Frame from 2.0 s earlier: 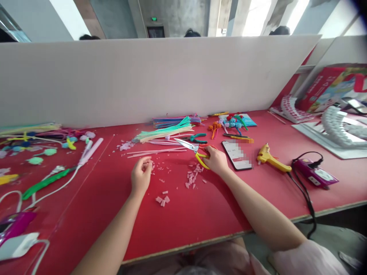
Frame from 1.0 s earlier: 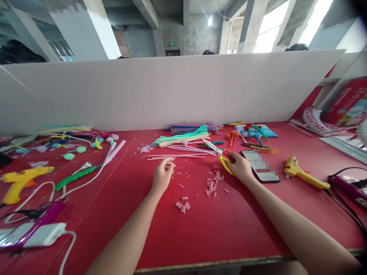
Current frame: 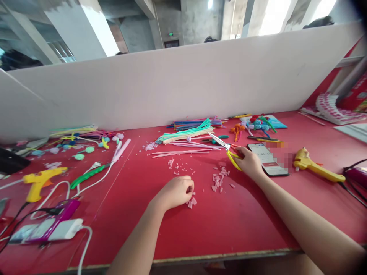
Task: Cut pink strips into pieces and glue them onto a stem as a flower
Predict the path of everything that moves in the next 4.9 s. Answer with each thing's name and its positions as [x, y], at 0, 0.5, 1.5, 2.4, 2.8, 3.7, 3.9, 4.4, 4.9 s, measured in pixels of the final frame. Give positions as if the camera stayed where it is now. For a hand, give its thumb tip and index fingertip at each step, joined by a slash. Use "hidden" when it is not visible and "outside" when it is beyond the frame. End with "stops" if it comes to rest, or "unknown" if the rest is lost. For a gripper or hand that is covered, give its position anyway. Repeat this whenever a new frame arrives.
yellow-handled scissors: [227, 147] [221, 151] [210, 165] [205, 161] [216, 167] [214, 174] stops
small pink strip piece: [190, 194] [199, 179] [207, 173] [204, 169] [195, 163] [189, 161] stops
left hand: [191, 192]/[191, 196] [197, 178]/[198, 182] [207, 175]/[207, 176] [207, 173]/[208, 173] [196, 164]/[196, 165] [190, 163]/[191, 163] stops
right hand: [234, 157]/[235, 150] [229, 160]/[229, 154] [210, 174]/[215, 171] [209, 171]/[213, 168] [217, 175]/[222, 171] [216, 182]/[223, 178] stops

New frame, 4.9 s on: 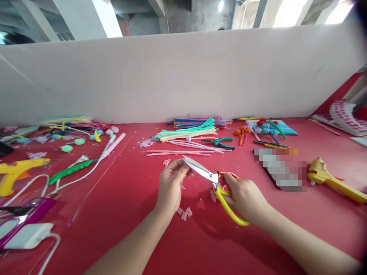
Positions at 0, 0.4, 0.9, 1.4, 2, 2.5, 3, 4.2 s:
yellow-handled scissors: [214, 180] [214, 180] [214, 178] [213, 168] [216, 173] [217, 172] [212, 175] [211, 176]
small pink strip piece: [186, 162] [185, 162] [187, 161] [201, 173] [211, 186] [208, 182] [185, 161] [184, 160]
left hand: [189, 165]/[189, 165] [188, 165]/[190, 164] [188, 165]/[189, 163] [201, 174]/[202, 176] [212, 188]/[213, 191] [209, 184]/[211, 187] [189, 165]/[191, 165] [188, 164]/[189, 163]
right hand: [217, 191]/[226, 188] [216, 192]/[225, 187] [217, 188]/[227, 188] [214, 177]/[217, 178] [216, 187]/[217, 189] [215, 182]/[219, 187] [213, 185]/[223, 182] [213, 186]/[223, 184]

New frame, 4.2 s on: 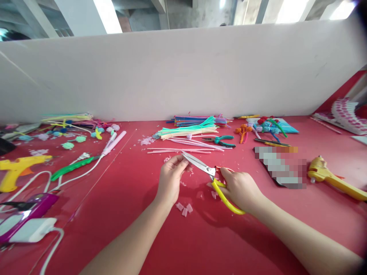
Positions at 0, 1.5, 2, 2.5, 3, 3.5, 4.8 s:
small pink strip piece: [185, 157] [196, 166] [186, 159] [185, 158] [186, 158] [199, 165] [186, 158]
left hand: [188, 161]/[190, 160] [199, 169]/[200, 168] [190, 163]/[191, 162] [190, 162]/[191, 161] [190, 162]/[191, 160] [201, 168]/[203, 170] [189, 162]/[190, 161]
right hand: [213, 183]/[223, 181] [215, 183]/[224, 181] [215, 182]/[223, 178] [214, 183]/[223, 180] [215, 182]/[225, 181] [217, 177]/[225, 180] [213, 183]/[224, 182]

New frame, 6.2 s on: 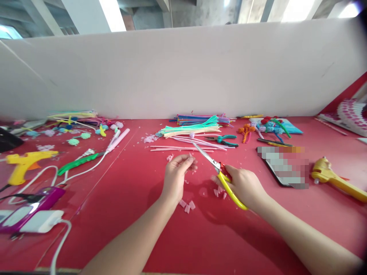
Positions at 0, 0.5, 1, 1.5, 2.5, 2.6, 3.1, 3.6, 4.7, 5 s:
yellow-handled scissors: [218, 169] [227, 165] [220, 168] [219, 167] [218, 173] [218, 172] [219, 172] [219, 172] [215, 170] [216, 170]
small pink strip piece: [191, 157] [213, 177] [198, 171] hidden hidden hidden hidden hidden hidden hidden
small pink strip piece: hidden hidden hidden [193, 205] [213, 183] [213, 182] [213, 182] [213, 181] [189, 156] [189, 156]
left hand: [192, 160]/[193, 159] [213, 176]/[216, 184] [199, 172]/[201, 174] [193, 206]/[196, 206] [215, 186]/[212, 182] [214, 185]/[213, 182] [213, 184]/[212, 187] [213, 181]/[212, 184] [191, 159]/[194, 159] [192, 159]/[194, 159]
right hand: [217, 178]/[228, 180] [219, 177]/[219, 182] [225, 174]/[230, 180] [223, 173]/[227, 178] [218, 185]/[218, 189] [218, 185]/[218, 189] [219, 184]/[218, 186] [217, 182]/[218, 186] [217, 179]/[226, 178] [218, 179]/[226, 177]

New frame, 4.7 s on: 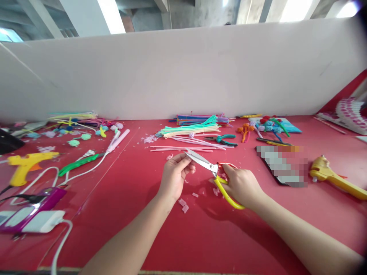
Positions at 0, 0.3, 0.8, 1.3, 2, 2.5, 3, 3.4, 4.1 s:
small pink strip piece: [188, 156] [188, 156] [188, 155] [192, 156] [214, 180] [199, 161] [189, 155] stops
left hand: [191, 159]/[193, 159] [191, 159]/[193, 159] [191, 158]/[193, 158] [194, 160]/[195, 160] [217, 182]/[215, 186] [201, 165]/[201, 166] [192, 157]/[193, 158] stops
right hand: [216, 179]/[225, 177] [217, 179]/[226, 177] [217, 178]/[226, 177] [217, 178]/[226, 180] [218, 181]/[220, 183] [216, 178]/[227, 181] stops

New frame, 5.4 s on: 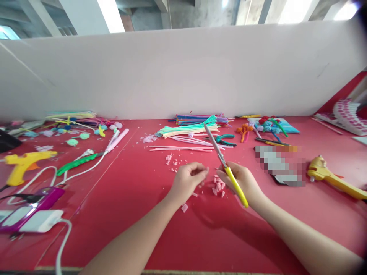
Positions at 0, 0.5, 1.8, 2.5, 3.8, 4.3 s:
yellow-handled scissors: [225, 165] [213, 171] [217, 168] [222, 167] [213, 169] [214, 170]
small pink strip piece: [207, 169] [188, 155] [199, 159] [213, 179] [187, 154] [187, 154]
left hand: [208, 173]/[208, 175] [191, 158]/[191, 158] [199, 163]/[201, 163] [216, 180]/[215, 185] [190, 157]/[191, 159] [190, 156]/[191, 158]
right hand: [218, 175]/[223, 179] [213, 181]/[222, 180] stops

